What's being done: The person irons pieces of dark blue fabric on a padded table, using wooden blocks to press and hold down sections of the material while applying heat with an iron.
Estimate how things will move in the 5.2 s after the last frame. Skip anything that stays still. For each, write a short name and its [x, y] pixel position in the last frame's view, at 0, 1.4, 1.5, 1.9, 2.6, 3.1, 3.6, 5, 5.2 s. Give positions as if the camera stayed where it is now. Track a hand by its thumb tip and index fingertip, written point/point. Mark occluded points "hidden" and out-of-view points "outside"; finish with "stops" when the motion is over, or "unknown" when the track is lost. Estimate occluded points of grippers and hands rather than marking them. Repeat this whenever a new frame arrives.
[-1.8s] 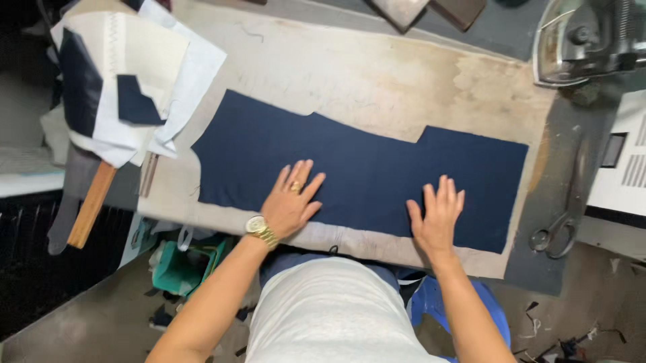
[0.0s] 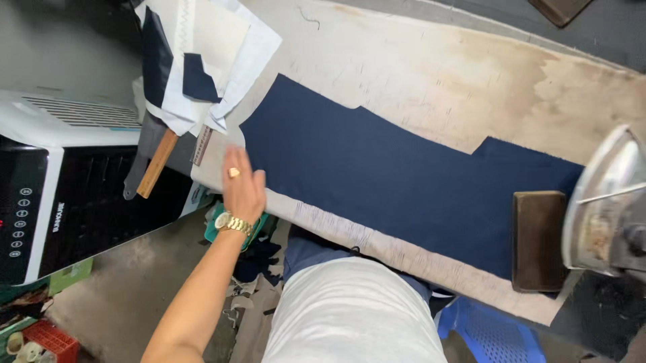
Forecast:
steam iron with teal hose: [611, 212] [318, 213] [306, 204] [307, 151] [256, 144] [227, 143] [209, 108] [449, 189] [430, 220]
left hand: [270, 174]/[256, 151] [242, 197]/[244, 172] [242, 196]/[244, 172] [241, 195]/[243, 172] [238, 195]/[240, 171] [233, 193]/[236, 170] [230, 192]/[236, 171] [244, 196]/[244, 172] [244, 196]/[245, 172]
right hand: [614, 206]/[611, 213] [332, 223]/[354, 219] [318, 209]/[340, 205] [334, 124]/[363, 135] [275, 138]/[302, 138] [260, 145]/[291, 148] [236, 85]/[263, 93] [481, 148]/[493, 169] [432, 206]/[453, 212]

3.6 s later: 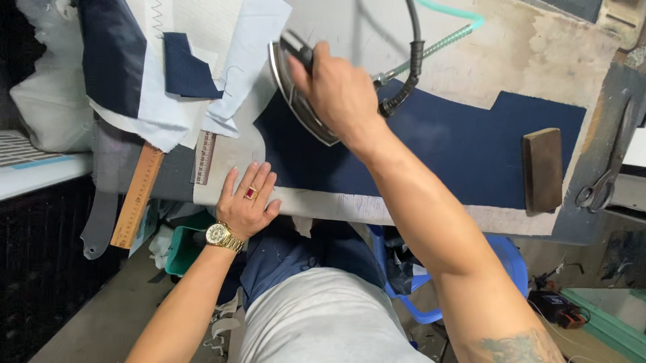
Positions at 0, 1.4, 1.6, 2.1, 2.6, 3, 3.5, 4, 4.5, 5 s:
steam iron with teal hose: [311, 93] [520, 126] [501, 163] [467, 198] [483, 159] [483, 181] [463, 178] [445, 182] [425, 200] [392, 187]
left hand: [280, 199]/[275, 173] [291, 200]/[281, 172] [290, 200]/[280, 172] [289, 200]/[279, 173] [285, 200]/[277, 173] [336, 206]/[348, 194] [385, 198]/[395, 183] [379, 211]/[386, 190] [294, 208]/[285, 175] [283, 206]/[279, 176]
right hand: [290, 62]/[321, 69] [538, 96]/[537, 114] [500, 157]/[509, 159] [448, 219]/[473, 206] [481, 145]/[498, 157] [475, 180]/[494, 183] [455, 174]/[474, 176] [432, 185]/[453, 182] [410, 208]/[431, 197] [382, 182]/[407, 179]

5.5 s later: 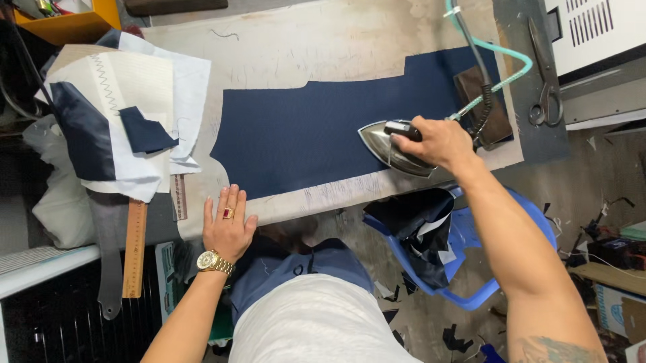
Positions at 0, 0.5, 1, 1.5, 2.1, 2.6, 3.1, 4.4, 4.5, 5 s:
steam iron with teal hose: [402, 146] [326, 173] [402, 122] [330, 156] [308, 159] [302, 172] [244, 170] [259, 178] stops
left hand: [255, 215]/[244, 192] [257, 214]/[246, 190] [256, 215]/[245, 191] [254, 216]/[242, 193] [254, 215]/[242, 192] [253, 215]/[240, 192] [177, 162]/[173, 145] [147, 158]/[145, 147] [148, 167]/[146, 157] [133, 148]/[137, 137]
right hand: [395, 142]/[419, 136] [308, 182]/[326, 166] [394, 100]/[419, 108] [313, 155]/[338, 146] [288, 158]/[315, 150] [276, 166]/[306, 164] [214, 153]/[242, 154] outside outside [453, 13]/[463, 8]

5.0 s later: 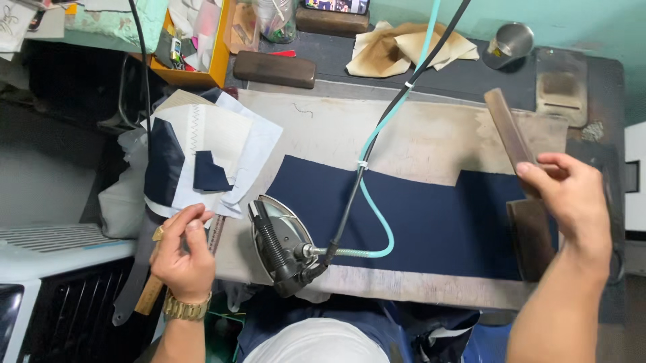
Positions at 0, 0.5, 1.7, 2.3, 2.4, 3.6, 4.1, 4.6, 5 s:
steam iron with teal hose: [285, 244] [285, 244] [262, 249] [315, 322] [361, 337] [467, 227] [478, 200] [476, 194] [484, 199]
brown wooden block: [531, 238] [531, 238] [531, 238] [531, 238] [531, 238] [531, 238] [537, 227] [545, 224] [558, 261]
brown wooden block: [510, 136] [292, 234] [234, 166] [310, 251] [294, 248] [264, 250] stops
left hand: [192, 219]/[199, 209] [250, 280]/[258, 214] [220, 199]/[211, 151] [295, 270]/[310, 239] [284, 269]/[291, 239] [437, 282]/[440, 273] [542, 255]/[545, 245] [569, 265]/[577, 248] [556, 277]/[567, 264]
right hand: [514, 167]/[526, 163] [266, 271]/[291, 217] [228, 243]/[253, 254] [298, 330]/[320, 328] [346, 331]/[365, 330] [464, 218]/[478, 220] [479, 190]/[491, 192] [476, 190]/[485, 186] [481, 194]/[503, 192]

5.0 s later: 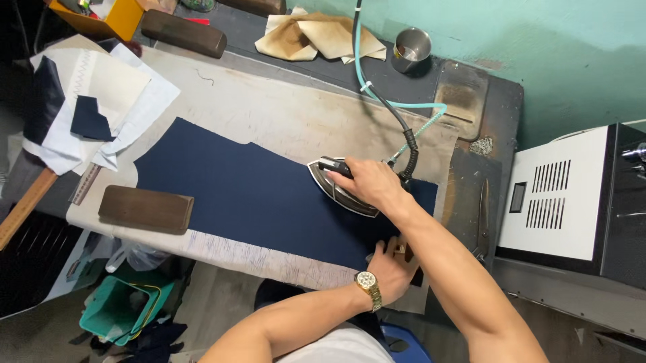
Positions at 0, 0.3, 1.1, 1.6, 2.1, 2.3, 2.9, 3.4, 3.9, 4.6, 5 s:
steam iron with teal hose: [346, 186] [358, 212] [399, 190] [363, 213] [368, 252] [349, 247] [343, 250] [357, 248] [400, 266] [419, 269] [375, 257]
brown wooden block: [412, 257] [355, 279] [236, 222] [229, 214] stops
left hand: [401, 270]/[410, 258] [331, 303]/[354, 282] [282, 241]/[278, 223] [416, 293]/[417, 276] [419, 295]/[419, 285] [417, 297]/[419, 280] [419, 290]/[423, 279] [425, 291]/[429, 286] [446, 320]/[444, 314] [267, 240]/[251, 223] [254, 239]/[243, 218]
right hand: [329, 175]/[356, 178] [345, 205]/[366, 202] [390, 191]/[408, 179] [349, 217]/[362, 200] [353, 264]/[367, 247] [329, 255]/[346, 242] [322, 260]/[339, 239] [339, 261]/[349, 242] [389, 288]/[401, 269] [405, 287]/[427, 281] [358, 269]/[380, 263]

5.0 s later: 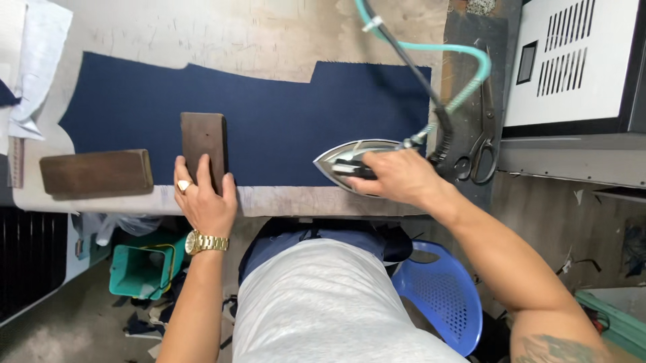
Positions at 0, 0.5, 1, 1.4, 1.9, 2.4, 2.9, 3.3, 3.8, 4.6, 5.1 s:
steam iron with teal hose: [365, 167] [282, 159] [357, 168] [402, 170] [414, 164] [389, 166] [397, 163] [390, 166] [413, 96] [386, 5] [396, 2]
brown wooden block: [204, 151] [204, 151] [204, 151] [204, 151] [204, 151] [204, 151] [204, 151] [204, 151] [364, 180] [265, 12] outside
left hand: [228, 177]/[206, 156] [209, 179]/[186, 159] [208, 179]/[187, 159] [208, 180]/[189, 160] [209, 178]/[189, 161] [207, 178]/[187, 161] [211, 170]/[183, 152] [211, 168]/[184, 151] [356, 195]/[371, 173] [249, 49]/[241, 16] [107, 203]/[96, 153]
right hand: [348, 184]/[373, 173] [251, 176]/[279, 165] [338, 177]/[366, 172] [393, 166]/[418, 170] [409, 162]/[431, 167] [387, 159]/[409, 169] [401, 149]/[416, 158] [380, 165]/[402, 158] [418, 66]/[436, 81] outside [404, 125]/[407, 123]

